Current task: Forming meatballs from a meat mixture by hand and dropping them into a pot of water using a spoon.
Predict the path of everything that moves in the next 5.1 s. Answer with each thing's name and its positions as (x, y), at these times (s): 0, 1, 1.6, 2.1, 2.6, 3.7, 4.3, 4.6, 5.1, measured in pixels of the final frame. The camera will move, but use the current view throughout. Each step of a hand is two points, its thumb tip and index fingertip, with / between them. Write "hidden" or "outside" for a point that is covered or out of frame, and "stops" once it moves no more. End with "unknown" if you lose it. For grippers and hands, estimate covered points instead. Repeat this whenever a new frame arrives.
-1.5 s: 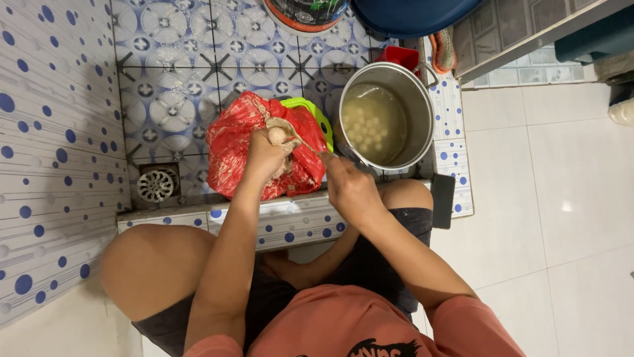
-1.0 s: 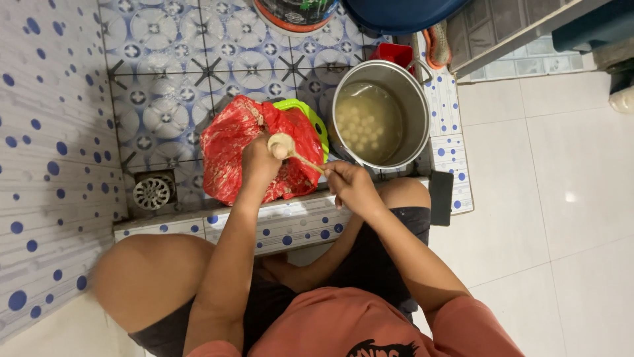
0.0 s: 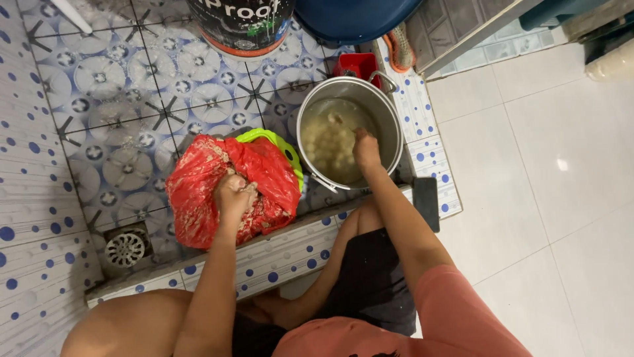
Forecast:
gold spoon: (346, 126) (358, 148) (367, 159) (367, 156) stops
raw meatball: hidden hidden hidden (207, 193) (220, 192) (223, 195) (217, 198) (222, 203) (216, 197)
left hand: (262, 190)/(251, 189) (236, 203)/(238, 193) (210, 174)/(203, 168) (241, 186)/(220, 198) (237, 184)/(236, 184) (258, 201)/(243, 186) (232, 197)/(236, 199) (256, 206)/(244, 196) (251, 196)/(241, 209)
right hand: (359, 139)/(355, 131) (375, 164)/(369, 160) (381, 177)/(375, 172) (381, 175)/(374, 170) stops

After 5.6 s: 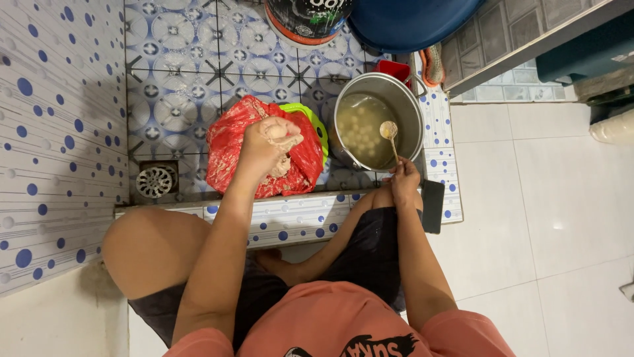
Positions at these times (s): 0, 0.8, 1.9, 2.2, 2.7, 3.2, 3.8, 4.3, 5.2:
gold spoon: (392, 143) (392, 143) (324, 117) (295, 122) (297, 142) (309, 160) (394, 129) (394, 122) (305, 166)
raw meatball: (275, 130) (276, 128) (273, 132) (269, 132) (280, 141) (290, 150) (386, 124) hidden hidden
left hand: (302, 142)/(293, 132) (305, 141)/(297, 128) (302, 144)/(289, 130) (300, 141)/(282, 145) (289, 149)/(287, 145) (287, 150)/(284, 148) (284, 152)/(280, 154) (285, 156)/(278, 159) (302, 144)/(296, 134)
right hand: (403, 161)/(397, 157) (402, 161)/(397, 157) (354, 153)/(345, 139) (328, 152)/(318, 141) (321, 166)/(313, 157) (337, 176)/(330, 172) (404, 141)/(401, 141) (403, 137)/(400, 135) (331, 177)/(324, 177)

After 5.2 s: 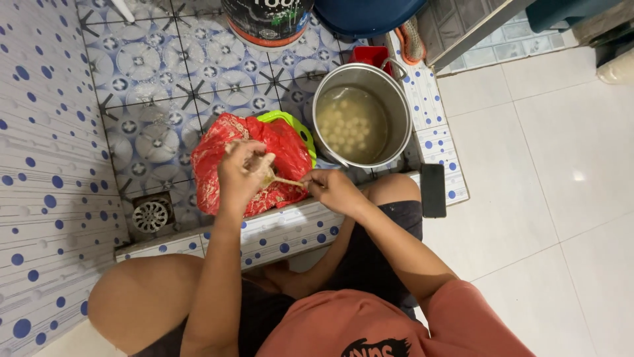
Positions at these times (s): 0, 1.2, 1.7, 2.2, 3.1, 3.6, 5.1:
gold spoon: (281, 179) (308, 181) stops
left hand: (274, 159)/(264, 150) (212, 139)/(240, 154) (258, 157)/(245, 153) (224, 136)/(246, 156) (264, 148)/(249, 159) (265, 158)/(258, 151) (263, 152)/(258, 154)
right hand: (309, 186)/(303, 187) (326, 195)/(322, 193) stops

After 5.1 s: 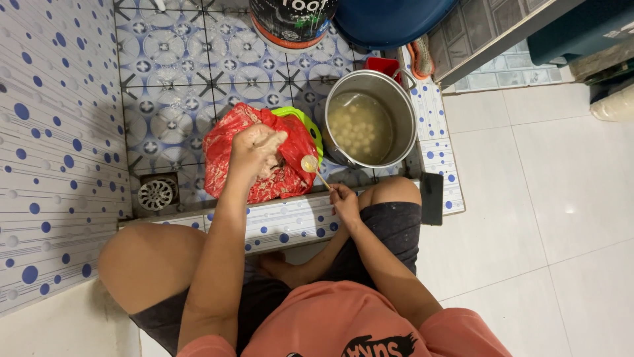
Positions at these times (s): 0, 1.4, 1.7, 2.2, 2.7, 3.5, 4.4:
gold spoon: (318, 174) (301, 128) (291, 131) (292, 149) (341, 138) (359, 125) (362, 125)
raw meatball: (260, 135) (269, 137) (263, 136) (275, 146) (326, 122) hidden hidden
left hand: (281, 136)/(276, 137) (298, 148)/(287, 138) (293, 143)/(278, 147) (277, 146)/(276, 152) (278, 153)/(274, 153) (284, 149)/(277, 153) (285, 149)/(272, 152)
right hand: (332, 190)/(329, 187) (329, 154)/(324, 143) (321, 156)/(312, 148) (316, 170)/(308, 164) (363, 155)/(356, 152) (368, 134)/(365, 133) (374, 134)/(371, 133)

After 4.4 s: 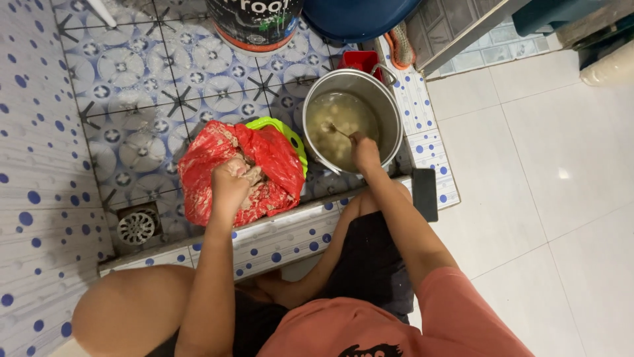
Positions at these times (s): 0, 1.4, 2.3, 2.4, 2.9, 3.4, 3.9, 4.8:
gold spoon: (340, 132) (262, 185) (297, 188) (299, 192) (301, 183) stops
raw meatball: hidden hidden (209, 170) (216, 170) (229, 173) stops
left hand: (259, 172)/(246, 178) (260, 170)/(255, 166) (236, 159)/(224, 161) (246, 166)/(231, 162) (226, 156)/(237, 171) (259, 175)/(248, 178) (245, 164)/(246, 173) (241, 162)/(243, 175)
right hand: (353, 140)/(350, 139) (286, 183)/(284, 188) (320, 197)/(316, 197) (321, 201)/(316, 200) (321, 197)/(316, 195) stops

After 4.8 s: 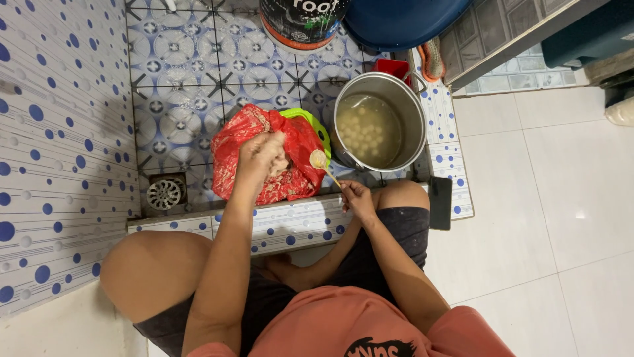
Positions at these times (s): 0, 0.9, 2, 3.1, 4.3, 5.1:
gold spoon: (327, 171) (327, 147) (288, 148) (376, 125) (297, 183) hidden
raw meatball: (263, 144) (261, 144) (267, 145) (366, 118) hidden hidden
left hand: (280, 134)/(280, 147) (279, 132)/(279, 142) (286, 153)/(281, 150) (277, 163)/(276, 162) (272, 140)/(263, 144) (256, 146)/(261, 143)
right hand: (343, 185)/(339, 183) (349, 167)/(342, 162) (315, 170)/(307, 162) (389, 137)/(387, 136) (322, 198)/(314, 195) (317, 192)/(307, 182)

